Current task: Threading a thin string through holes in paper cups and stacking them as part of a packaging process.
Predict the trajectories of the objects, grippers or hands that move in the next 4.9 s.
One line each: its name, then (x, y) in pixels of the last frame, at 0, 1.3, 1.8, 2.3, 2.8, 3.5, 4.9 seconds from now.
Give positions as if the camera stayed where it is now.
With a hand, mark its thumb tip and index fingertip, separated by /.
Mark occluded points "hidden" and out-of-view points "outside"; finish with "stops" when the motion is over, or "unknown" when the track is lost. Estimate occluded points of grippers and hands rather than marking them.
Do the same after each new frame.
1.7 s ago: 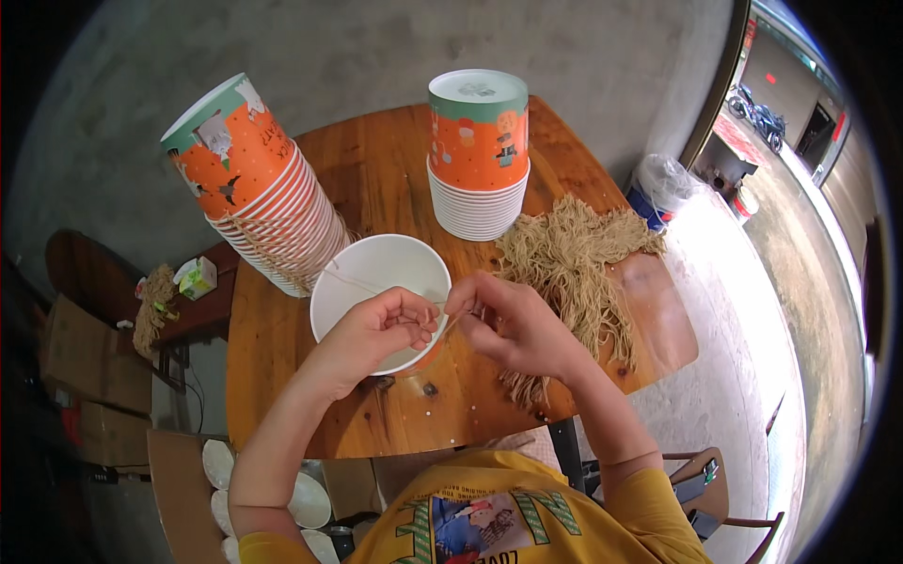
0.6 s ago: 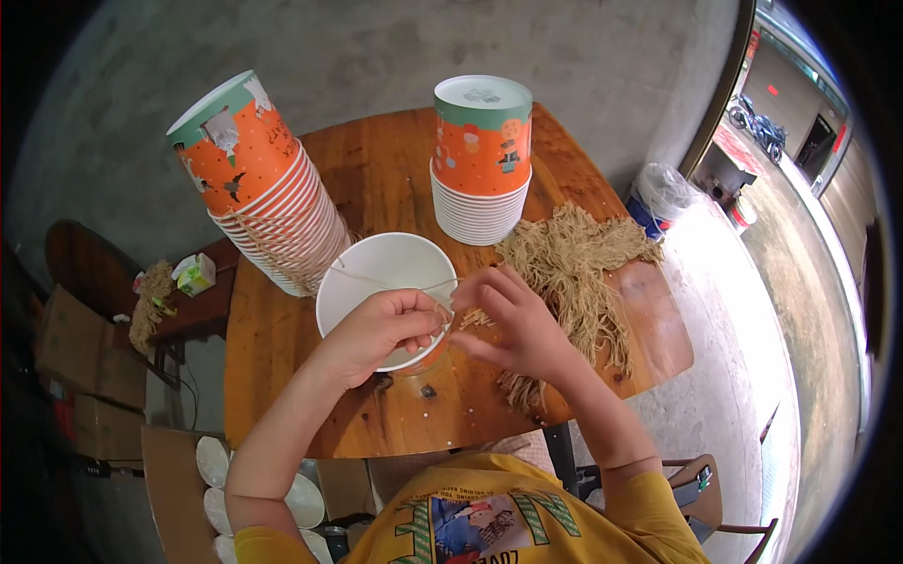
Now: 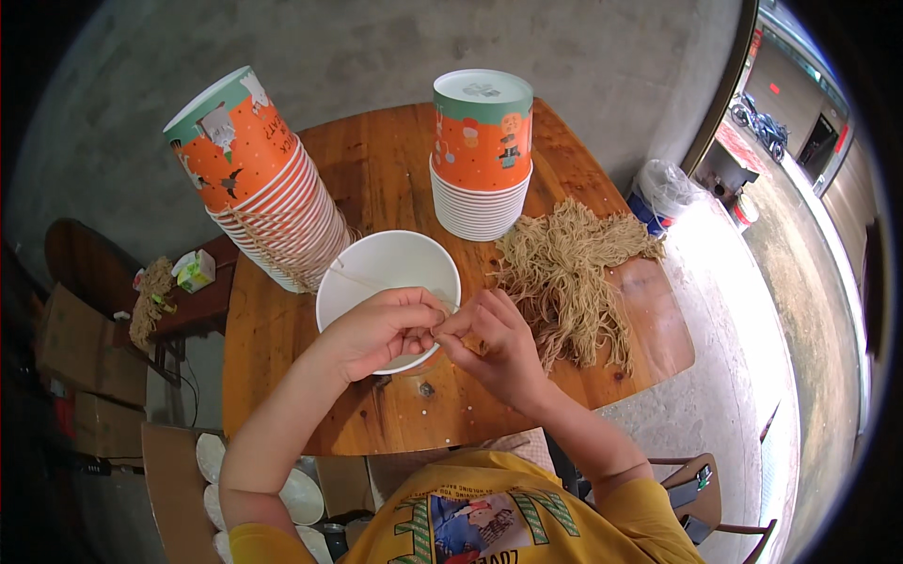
thin tan string: (370, 286) (378, 286) (378, 285) (377, 285) (380, 287) (374, 283) (404, 277)
left hand: (432, 315)/(439, 315) (436, 323)/(439, 303) (431, 320)/(428, 313) (427, 323)/(425, 314) (428, 320)/(423, 314) (434, 326)/(428, 286) (439, 326)/(444, 304)
right hand: (447, 341)/(454, 332) (456, 326)/(462, 320) (449, 326)/(458, 320) (446, 331)/(454, 328) (446, 336)/(455, 332) (450, 322)/(454, 317) (463, 326)/(474, 319)

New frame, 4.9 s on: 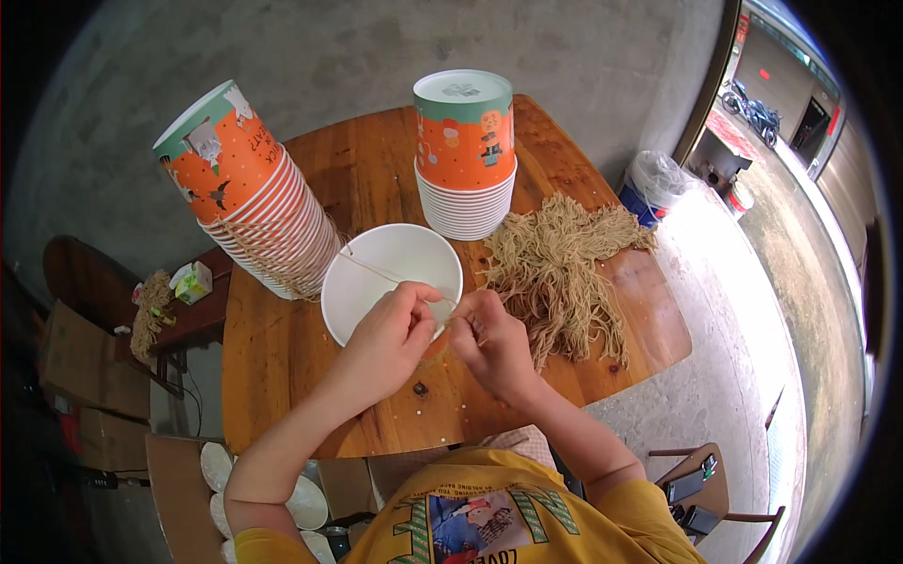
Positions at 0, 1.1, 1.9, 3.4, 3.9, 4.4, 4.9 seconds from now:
orange and green paper cup: (391, 279) (385, 283) (399, 291) (307, 255) (153, 138) (200, 114) (218, 148)
thin tan string: (392, 278) (391, 287) (405, 308) hidden hidden (203, 191) (267, 156)
left hand: (428, 325)/(433, 304) (394, 322)/(398, 314) (417, 367)/(421, 366) (257, 416)/(180, 258) (132, 234)/(39, 184) (162, 124)/(120, 98) (186, 158)/(148, 127)
right hand: (453, 325)/(463, 318) (433, 367)/(443, 357) (434, 417)/(429, 410) (399, 169)/(414, 189) (257, 56)/(255, 63) (256, 86)/(249, 77) (272, 138)/(265, 121)

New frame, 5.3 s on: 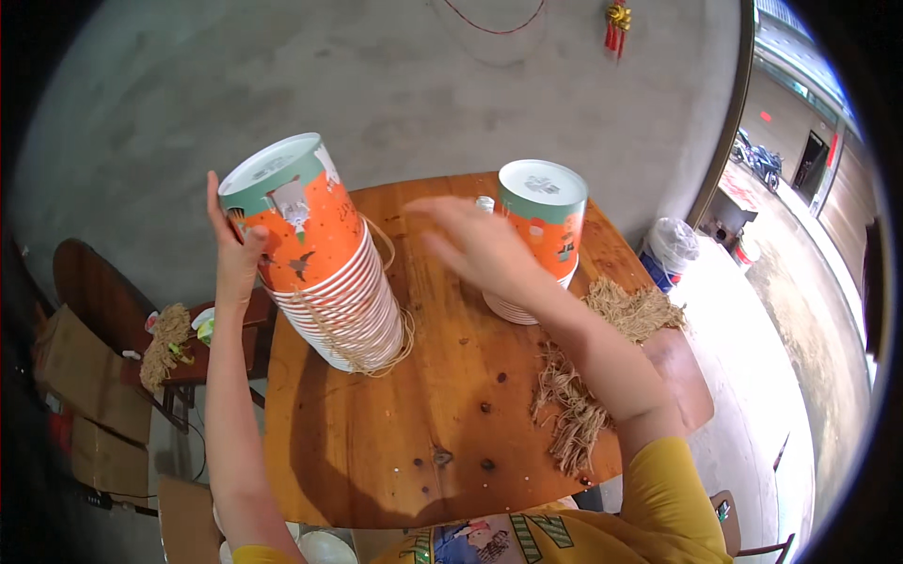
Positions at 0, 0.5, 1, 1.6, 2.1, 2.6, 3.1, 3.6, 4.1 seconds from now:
orange and green paper cup: (542, 221) (535, 224) (539, 145) (528, 314) (459, 358) (466, 364) stops
thin tan string: hidden hidden hidden hidden hidden (569, 339) (549, 423) (511, 453) (515, 452)
left hand: (266, 228)/(215, 179) (522, 313)/(465, 263) (527, 273)/(468, 240) (476, 339)/(487, 332) (501, 400)/(506, 377) (569, 371)/(558, 328) (524, 453)/(528, 459) (507, 449)/(503, 466) (510, 451)/(502, 455)
right hand: (435, 234)/(423, 202) (523, 203)/(527, 192) (571, 147)/(573, 133) (611, 349)/(618, 335) (583, 341)/(583, 336) (585, 347)/(584, 340) (598, 382)/(596, 379) (516, 467)/(516, 449) (521, 449)/(526, 446)

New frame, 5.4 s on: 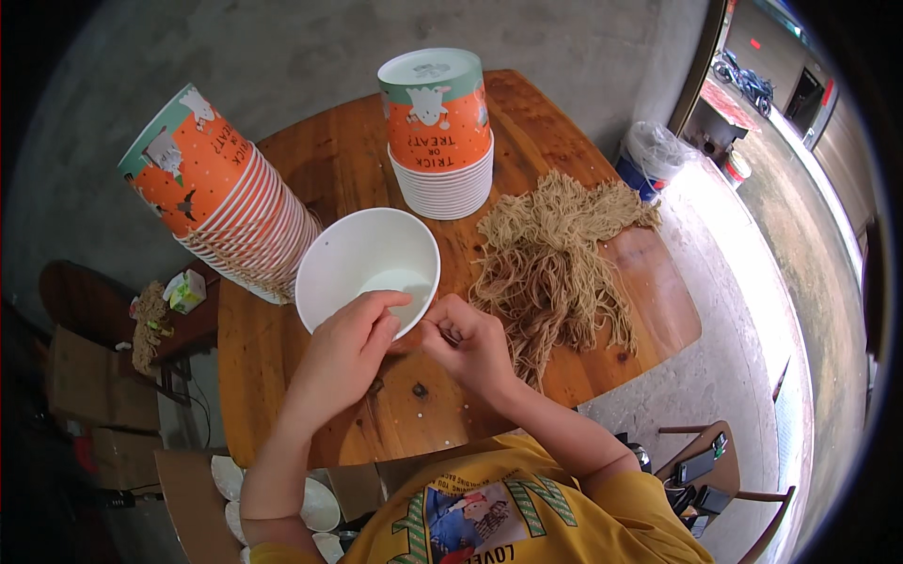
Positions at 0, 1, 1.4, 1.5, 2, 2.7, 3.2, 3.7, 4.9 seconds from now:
thin tan string: (422, 323) (415, 295) (427, 302) (424, 288) (441, 286) (429, 303) (448, 300) (447, 296) (440, 304)
left hand: (391, 316)/(394, 296) (418, 312)/(422, 272) (422, 298)/(423, 296) (426, 299)/(428, 299) (434, 299)/(437, 304) (425, 299)/(432, 290) (428, 300)/(436, 275) (427, 302)/(433, 279) (427, 312)/(421, 302)
right hand: (426, 331)/(435, 328) (421, 296)/(423, 301) (437, 283)/(437, 293) (431, 268)/(428, 281) (458, 284)/(455, 276) (442, 324)/(438, 310) (442, 309)/(448, 298) stops

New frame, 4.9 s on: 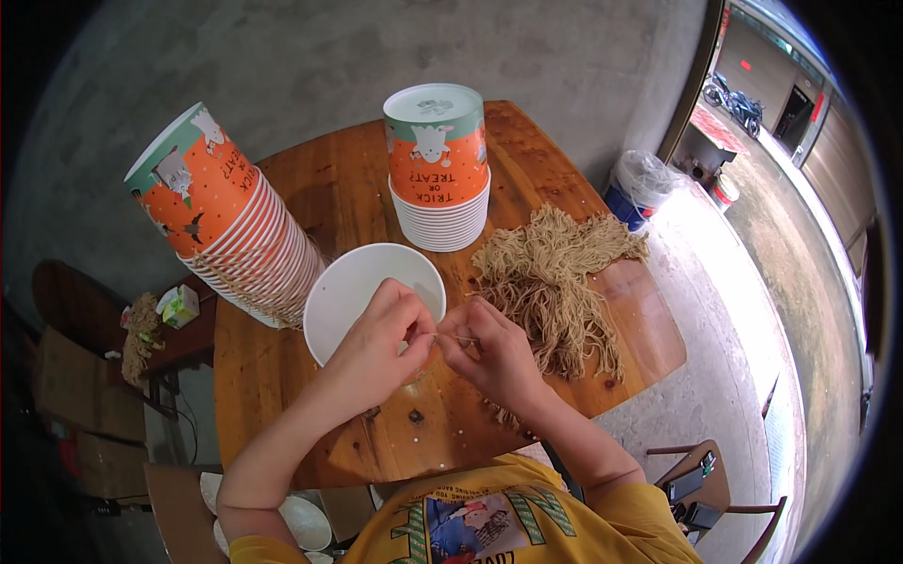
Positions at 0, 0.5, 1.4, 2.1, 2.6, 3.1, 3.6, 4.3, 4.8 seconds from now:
thin tan string: (439, 336) (429, 336) (429, 338) (428, 338) (435, 331) (437, 329) (443, 337) (445, 341) (443, 355)
left hand: (427, 342)/(421, 334) (413, 340)/(418, 327) (420, 336)/(414, 330) (419, 335)/(414, 331) (425, 333)/(418, 311) (429, 329)/(423, 306) (432, 332)/(428, 311) (432, 340)/(435, 326) (431, 341)/(433, 336)
right hand: (444, 338)/(452, 329) (439, 346)/(447, 336) (438, 347)/(445, 337) (436, 349)/(443, 338) (444, 339)/(451, 331) (453, 345)/(451, 327) (449, 343)/(451, 342) (457, 341)/(460, 341) (454, 356)/(456, 358)

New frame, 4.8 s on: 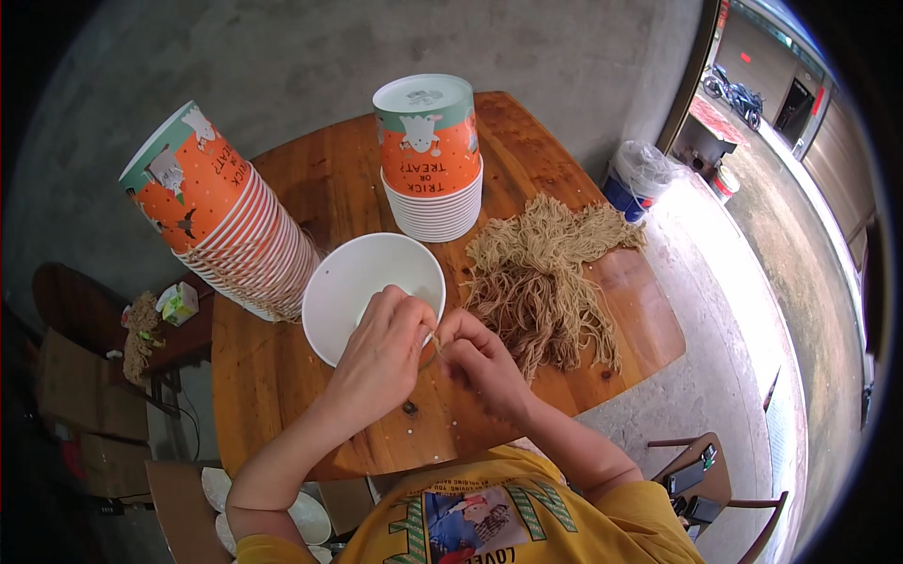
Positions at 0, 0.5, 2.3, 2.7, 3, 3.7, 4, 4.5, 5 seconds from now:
orange and green paper cup: (371, 293) (374, 293) (408, 280) (419, 276) (416, 279) (364, 313) stops
thin tan string: (435, 345) (430, 360) (398, 387) (398, 396) (404, 414) (427, 284) (439, 277) (435, 284) (435, 286)
left hand: (422, 331)/(424, 326) (418, 335)/(422, 323) (391, 345)/(400, 349) (427, 380)/(428, 365) (444, 352)/(432, 326) (411, 396)/(384, 370) (448, 409)/(445, 393) (419, 401)/(407, 386) (384, 376)/(376, 354)
right hand: (446, 346)/(447, 348) (437, 361)/(438, 362) (419, 427)/(412, 416) (415, 461)/(411, 446) (457, 486)/(433, 478) (478, 276)/(477, 293) (489, 288)/(473, 311) (435, 410)/(426, 390) (431, 385)/(443, 378)

